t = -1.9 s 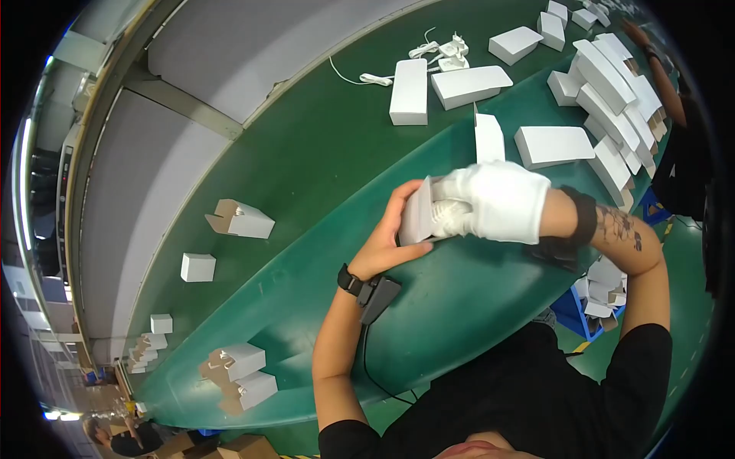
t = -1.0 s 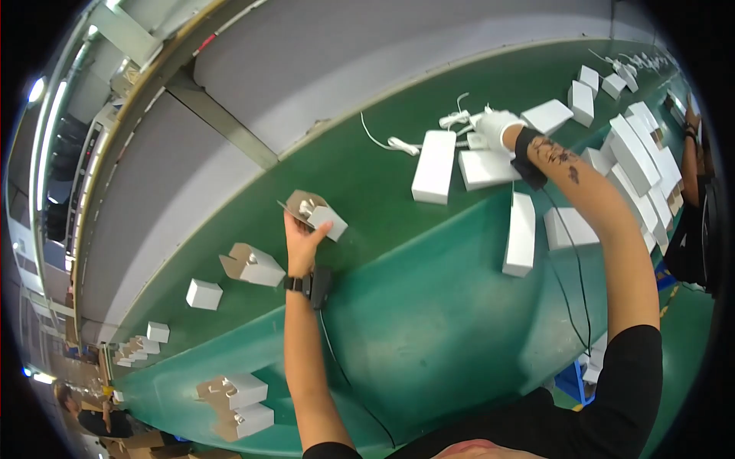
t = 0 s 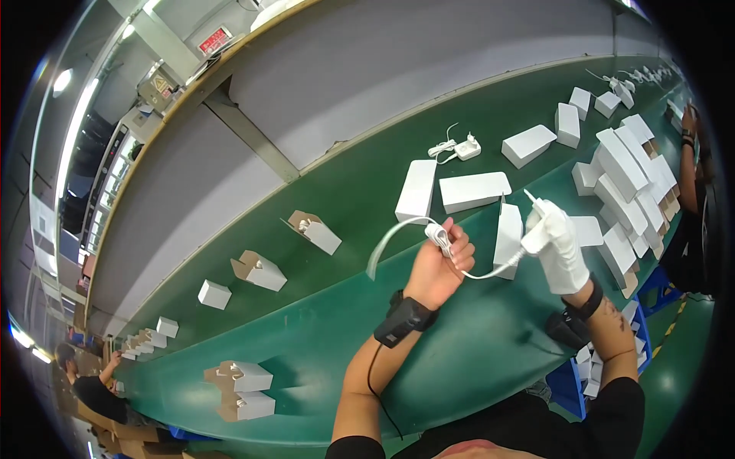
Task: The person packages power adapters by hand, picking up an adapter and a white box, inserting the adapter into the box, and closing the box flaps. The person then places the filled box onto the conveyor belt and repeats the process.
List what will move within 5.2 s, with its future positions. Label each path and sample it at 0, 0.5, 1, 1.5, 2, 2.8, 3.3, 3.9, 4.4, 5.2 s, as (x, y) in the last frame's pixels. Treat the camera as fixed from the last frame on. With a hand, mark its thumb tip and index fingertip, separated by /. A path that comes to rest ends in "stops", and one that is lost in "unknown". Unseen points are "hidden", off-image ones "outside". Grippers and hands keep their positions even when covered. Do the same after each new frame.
white cardboard box: (416, 190) (416, 190) (411, 204) (461, 261) (463, 247) (379, 210) stops
white cardboard box: (474, 192) (474, 192) (474, 192) (474, 192) (474, 192) (474, 192) (474, 192) (474, 192) (474, 192) (528, 232)
white power adapter with cord: (536, 233) (477, 241) (539, 214) (486, 262) (478, 245) (381, 198) stops
white power adapter with cord: (466, 149) (466, 149) (466, 149) (466, 149) (466, 149) (430, 135) (564, 208) (581, 215) (566, 227) (566, 247)
left hand: (438, 220)/(460, 225) (471, 232)/(483, 234) (420, 209)/(402, 195) (459, 292)/(464, 238) (483, 276)/(468, 230) (424, 222)/(435, 215) (476, 196)/(506, 195) (505, 219)/(522, 188) (534, 228)/(535, 222) (511, 251)/(514, 220)
right hand: (525, 238)/(524, 221) (471, 273)/(471, 237) (534, 219)/(516, 207) (488, 274)/(477, 260) (482, 258)/(473, 254) (429, 150)/(428, 133) (574, 215)/(538, 207) (590, 216)/(555, 209) (571, 236)/(545, 231) (562, 268)/(558, 252)

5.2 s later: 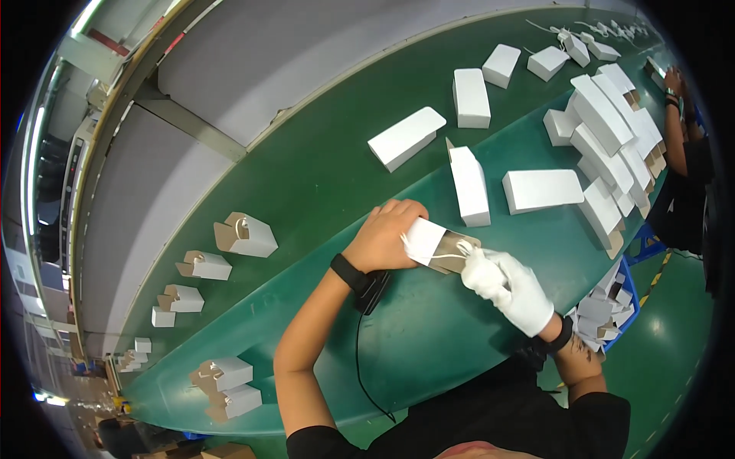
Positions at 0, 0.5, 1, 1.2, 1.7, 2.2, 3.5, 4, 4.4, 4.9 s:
white cardboard box: (433, 244) (424, 247) (432, 241) (422, 231) (436, 225) (436, 222) (453, 251) (452, 257) (442, 248) (443, 251)
white power adapter with cord: (481, 273) (455, 259) (460, 244) (446, 230) (438, 222) hidden hidden hidden hidden hidden
left hand: (422, 256)/(426, 217) (430, 269)/(432, 227) (439, 265)/(434, 219) (437, 252)/(423, 210) (429, 248)/(400, 213) (431, 238)/(435, 218) (459, 257)/(444, 221) (457, 260)/(447, 224) (439, 248)/(432, 223) (436, 245)/(442, 218)
right hand: (484, 286)/(483, 261) (461, 266)/(454, 250) (465, 246)/(460, 228) (437, 243)/(431, 224) (435, 234)/(441, 185) (442, 244)/(443, 206) (452, 244)/(439, 215) (453, 244)/(438, 212) (456, 256)/(451, 207) (437, 255)/(442, 199)

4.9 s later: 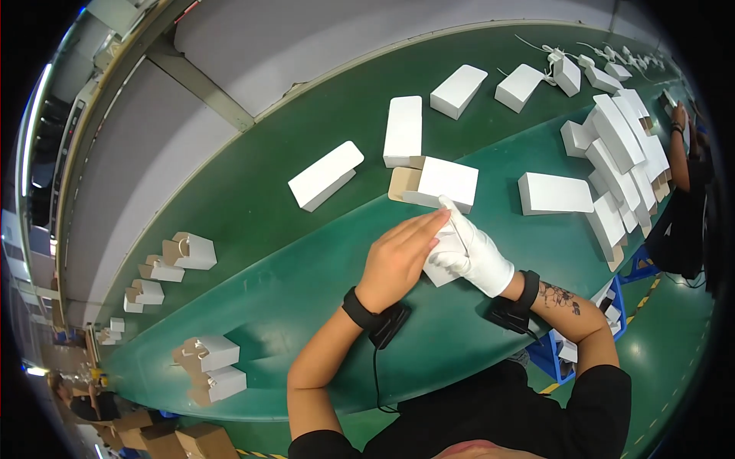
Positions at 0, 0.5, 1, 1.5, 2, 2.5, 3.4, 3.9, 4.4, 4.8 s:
white cardboard box: (442, 255) (449, 248) (455, 289) (455, 288) (457, 287) (359, 229) (219, 236) stops
white cardboard box: (438, 184) (438, 184) (438, 184) (438, 184) (444, 181) (486, 145) (337, 170) (499, 152) hidden hidden
white cardboard box: (325, 176) (325, 176) (325, 176) (325, 176) (325, 176) (325, 176) (293, 197) (381, 184) (565, 213) (556, 193)
white cardboard box: (403, 131) (403, 131) (403, 131) (403, 131) (403, 131) (403, 131) (352, 147) (474, 126) (626, 115) (616, 116)
left hand: (436, 247)/(446, 218) (435, 232)/(432, 221) (466, 279)/(438, 262) (469, 283)/(434, 260) (468, 289)/(441, 250) (377, 257)/(360, 207) (301, 213)/(278, 189) (372, 200)/(362, 153) (541, 215)/(579, 196) (436, 163)/(432, 124)
right hand: (435, 259)/(444, 198) (447, 224)/(433, 207) (446, 253)/(439, 249) (444, 251)/(439, 254) (452, 223)/(445, 192) (500, 175)/(500, 123) (332, 201)/(328, 164) (488, 191)/(487, 128) (634, 135)/(645, 114) (631, 100)/(635, 98)

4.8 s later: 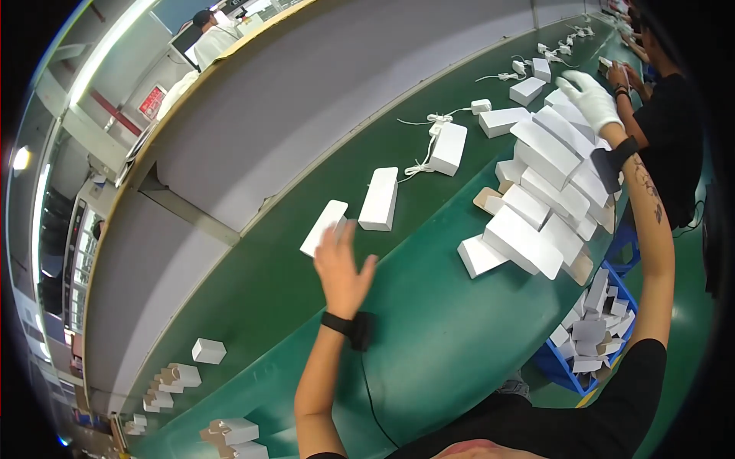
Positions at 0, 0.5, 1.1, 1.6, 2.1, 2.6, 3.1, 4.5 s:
white cardboard box: (323, 227) (323, 227) (323, 227) (323, 227) (323, 227) (323, 227) (323, 227) (389, 303)
white power adapter with cord: (436, 129) (409, 137) (402, 126) (327, 160) (331, 267) (378, 264) (385, 283) (390, 308)
left hand: (373, 257)/(353, 224) (360, 260)/(362, 264) (349, 261)/(354, 263) (339, 256)/(352, 235) (351, 270)/(338, 251) (392, 269)/(426, 274) (365, 276)/(373, 240) (414, 322)/(393, 278)
right hand: (560, 84)/(565, 78) (407, 141)/(421, 138) (399, 131)/(407, 121) (326, 157)/(328, 139) (372, 270)/(370, 248) (398, 251)/(388, 226) (392, 290)/(386, 272) (400, 302)/(397, 296)

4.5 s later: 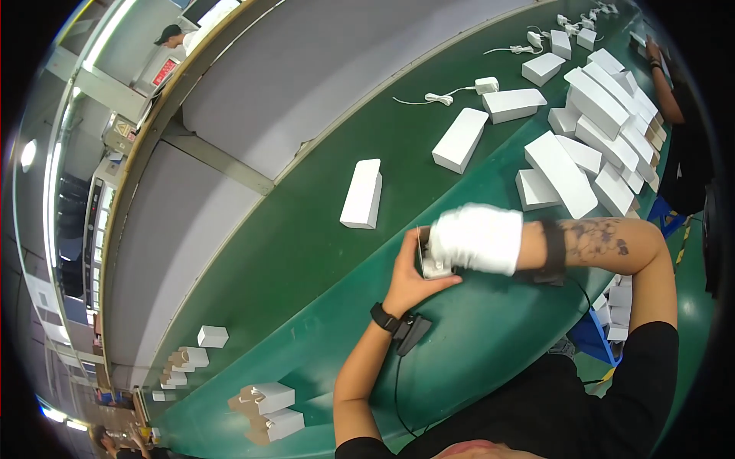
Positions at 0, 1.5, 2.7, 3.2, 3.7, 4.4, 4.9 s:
white cardboard box: (434, 255) (282, 278) stops
white cardboard box: (362, 194) (362, 194) (351, 207) (466, 227) (433, 222) (326, 242) (326, 242)
white power adapter with cord: (436, 259) (273, 272) stops
white power adapter with cord: (486, 85) (435, 33) (506, 173) (488, 224) (433, 218) (318, 235) (318, 235)
white power adapter with cord: hidden hidden (527, 38) (527, 38) (527, 38) (513, 53) (473, 9)
left hand: (461, 279)/(436, 228) (322, 225)/(287, 213) (368, 209)/(345, 201) (480, 263)/(467, 205) (450, 233)/(421, 195) (355, 219)/(298, 216) (434, 217)/(410, 189)
right hand: (448, 252)/(444, 245) (430, 30)/(430, 32) (538, 187)/(494, 168) (492, 236)/(482, 218) (460, 214)/(444, 213) (508, 52)/(519, 53) (473, 6)/(468, 10)

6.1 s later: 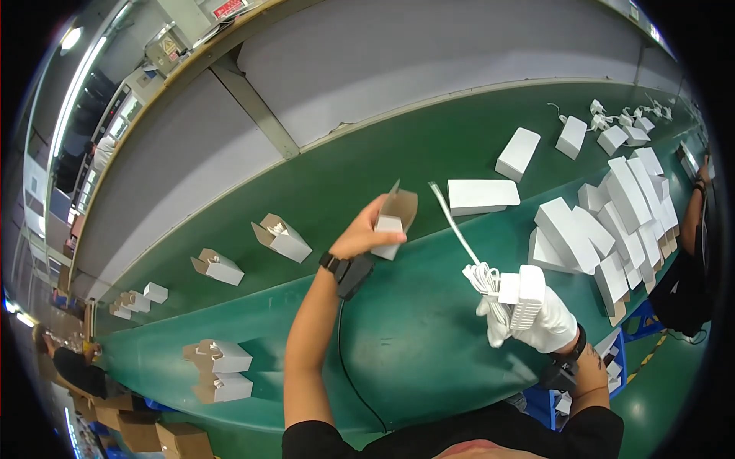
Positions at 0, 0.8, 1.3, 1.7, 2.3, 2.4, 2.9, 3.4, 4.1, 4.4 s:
white cardboard box: (393, 224) (458, 276) (445, 247) (456, 239) (460, 246) (460, 246) (467, 259) (470, 258) (356, 207) (353, 223)
white cardboard box: (517, 154) (517, 154) (517, 154) (517, 154) (517, 154) (517, 154) (517, 154) (517, 154) (476, 170) (465, 167)
white power adapter with cord: (523, 294) (473, 282) (450, 247) (462, 235) hidden hidden hidden hidden hidden hidden
left hand: (404, 234)/(397, 194) (465, 312)/(469, 251) (437, 236)/(416, 213) (454, 253)/(455, 234) (463, 254)/(441, 223) (475, 264)/(454, 227) (478, 267)/(462, 237) (477, 259)/(463, 229) (360, 202)/(341, 189) (359, 221)/(347, 195)
right hand: (538, 302)/(485, 293) (475, 302)/(454, 285) (447, 269)/(453, 227) (457, 261)/(461, 220) (462, 253)/(458, 230) (461, 252)/(454, 228) (468, 238)/(459, 223) (470, 252)/(456, 222) (470, 172)/(459, 166) (476, 173)/(464, 154)

